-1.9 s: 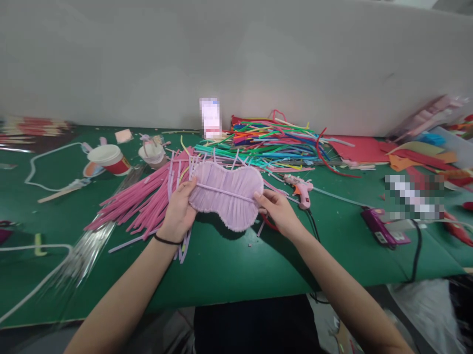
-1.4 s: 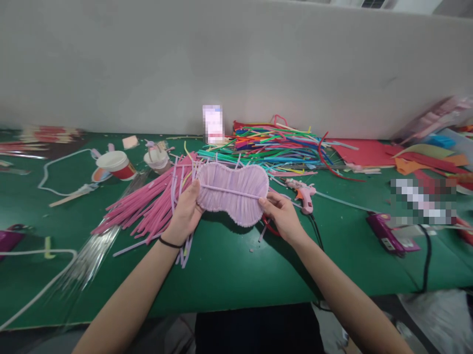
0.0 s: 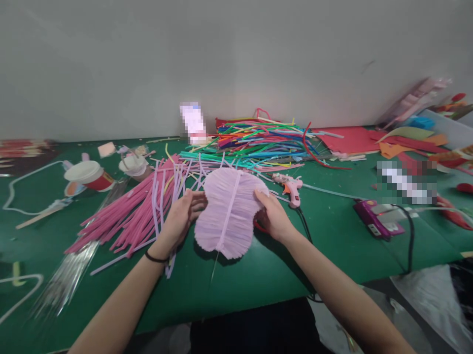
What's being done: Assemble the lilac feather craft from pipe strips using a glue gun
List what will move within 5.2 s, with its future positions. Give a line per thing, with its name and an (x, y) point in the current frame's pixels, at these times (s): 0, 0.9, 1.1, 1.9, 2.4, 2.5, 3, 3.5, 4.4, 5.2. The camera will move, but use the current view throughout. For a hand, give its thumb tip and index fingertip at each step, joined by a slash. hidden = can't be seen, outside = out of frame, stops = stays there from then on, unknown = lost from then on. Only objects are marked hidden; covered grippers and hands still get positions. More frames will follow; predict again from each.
lilac pipe-cleaner feather: (230, 211) (228, 226) (228, 226) (220, 222) (217, 222) (215, 218) (207, 207) (209, 205) (201, 200) (202, 204)
left hand: (194, 190)/(208, 197) (226, 212)/(224, 215) (225, 211)/(223, 216) (212, 205)/(214, 203) (209, 204)/(209, 202) (207, 202)/(208, 199) (197, 197)/(200, 192) (196, 196)/(199, 189) (189, 192)/(196, 184) (191, 192)/(199, 186)
right hand: (254, 190)/(247, 192) (253, 197)/(250, 198) (260, 198)/(257, 201) (276, 182)/(271, 195) (283, 180)/(274, 193) (283, 182)/(273, 200) (249, 194)/(243, 200) (241, 205)/(244, 212) (230, 226)/(226, 210) (231, 227)/(227, 211)

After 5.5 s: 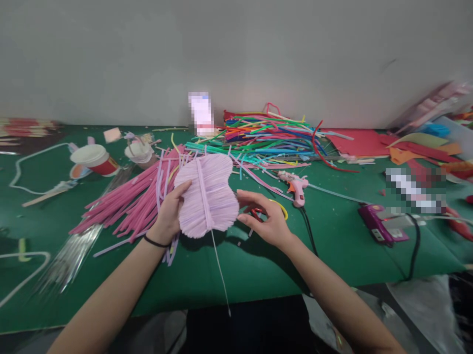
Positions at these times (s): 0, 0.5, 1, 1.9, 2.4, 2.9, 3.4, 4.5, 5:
lilac pipe-cleaner feather: (207, 196) (207, 199) (205, 196) (208, 200) (208, 201) (207, 199) (202, 189) (232, 198) (227, 203)
left hand: (195, 183)/(203, 177) (199, 185)/(209, 180) (195, 184)/(202, 177) (200, 187)/(208, 182) (202, 188)/(209, 182) (198, 186)/(206, 182) (192, 181)/(194, 172) (203, 184)/(210, 193) (207, 188)/(212, 189)
right hand: (237, 219)/(235, 193) (233, 231)/(230, 201) (238, 226)/(234, 206) (235, 236)/(232, 208) (235, 235)/(229, 209) (233, 238)/(231, 203) (234, 212)/(235, 216) (248, 198)/(244, 192) (240, 207)/(238, 198)

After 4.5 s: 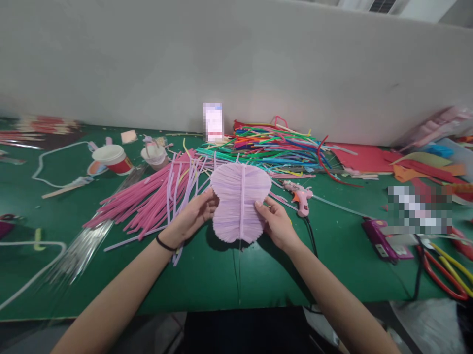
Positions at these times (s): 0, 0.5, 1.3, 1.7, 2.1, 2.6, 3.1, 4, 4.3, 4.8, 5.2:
lilac pipe-cleaner feather: (240, 203) (235, 208) (236, 215) (253, 186) (276, 173) (245, 190) (250, 181) (248, 198) (246, 198) (237, 191) (231, 196)
single lilac pipe cleaner: hidden hidden hidden (153, 183) (228, 257) (233, 247) stops
left hand: (214, 188)/(219, 196) (217, 192)/(221, 193) (191, 192)/(185, 196) (158, 167)/(158, 172) (216, 215)/(210, 200) (236, 188)/(234, 158) (242, 171)/(239, 169) (257, 177)/(253, 177) (256, 175)/(249, 175) (242, 177)/(237, 170) (221, 181)/(221, 179)
right hand: (256, 204)/(251, 198) (247, 212)/(245, 204) (255, 201)/(252, 200) (273, 194)/(275, 189) (281, 196)/(291, 183) (270, 199)/(270, 200) (289, 168)/(276, 166) (255, 179)/(252, 177) (261, 176)/(256, 173) (298, 186)/(301, 194) (289, 196)/(307, 199)

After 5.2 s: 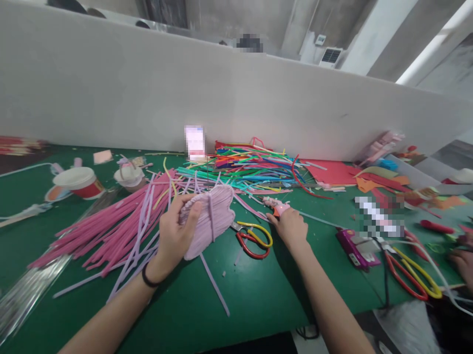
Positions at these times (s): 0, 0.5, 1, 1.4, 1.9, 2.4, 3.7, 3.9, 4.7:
pink glue gun: (279, 207) (287, 180) (262, 156) (254, 152) (244, 157) (244, 158) (256, 153) (256, 153) (256, 157)
left hand: (199, 204)/(199, 201) (196, 204)/(195, 192) (191, 203)/(189, 209) (189, 203)/(191, 203) (191, 203)/(193, 203) (190, 203)/(193, 203) (186, 201)/(189, 205) (186, 201)/(187, 206) (182, 199)/(183, 204)
right hand: (270, 213)/(287, 214) (275, 191)/(291, 188) (258, 169)/(268, 157) (256, 169)/(263, 151) (252, 172)/(253, 156) (252, 172)/(253, 156) (262, 167)/(264, 153) (263, 168)/(263, 153) (265, 170)/(263, 156)

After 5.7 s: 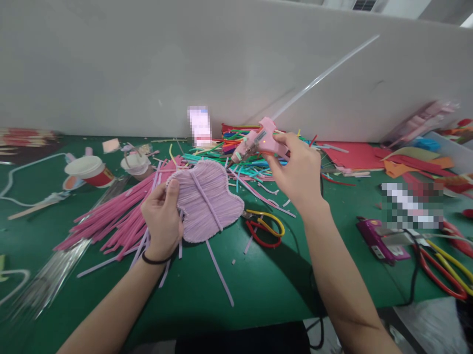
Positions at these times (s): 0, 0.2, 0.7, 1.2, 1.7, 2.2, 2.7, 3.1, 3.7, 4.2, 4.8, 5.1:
lilac pipe-cleaner feather: (207, 202) (207, 200) (218, 207) (219, 207) (222, 209) (222, 210) (219, 207) (217, 205) (216, 203) (214, 204) stops
pink glue gun: (260, 141) (273, 147) (274, 171) (278, 174) (277, 175) (277, 174) (275, 175) (275, 176) (274, 177) (272, 178) stops
left hand: (177, 181)/(180, 190) (179, 179)/(182, 182) (190, 186)/(196, 183) (189, 186)/(196, 182) (194, 189)/(200, 183) (193, 188)/(198, 182) (189, 186)/(195, 181) (185, 186)/(193, 179) (184, 185)/(191, 179) (182, 184)/(188, 177) (177, 182)/(185, 175) (177, 183)/(184, 174)
right hand: (268, 156)/(269, 141) (269, 162)/(276, 152) (266, 181)/(278, 184) (268, 185)/(276, 182) (268, 184)/(277, 177) (269, 185)/(276, 182) (269, 186)/(275, 179) (270, 187)/(275, 178) (269, 188)/(274, 184) (269, 189)/(273, 184) (267, 190)/(271, 187) (268, 191)/(271, 187)

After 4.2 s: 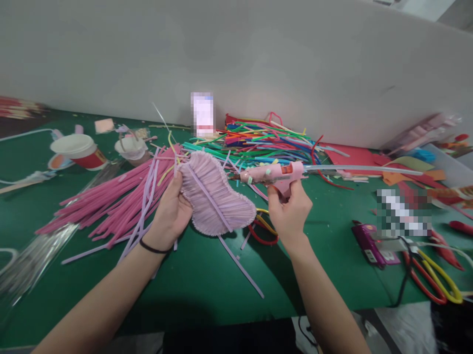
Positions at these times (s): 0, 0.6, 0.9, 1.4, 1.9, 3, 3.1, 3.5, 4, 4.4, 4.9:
lilac pipe-cleaner feather: (213, 197) (211, 195) (210, 194) (206, 192) (203, 189) (198, 187) (198, 187) (198, 188) (197, 187) (196, 184) (193, 183)
left hand: (180, 174)/(188, 167) (176, 171)/(185, 164) (175, 172)/(184, 163) (171, 170)/(179, 164) (166, 167)/(177, 162) (162, 164)/(171, 160) (163, 163)/(171, 160) (164, 165)/(171, 161) (162, 164)/(170, 160) (159, 164)/(167, 158) (156, 163)/(165, 157)

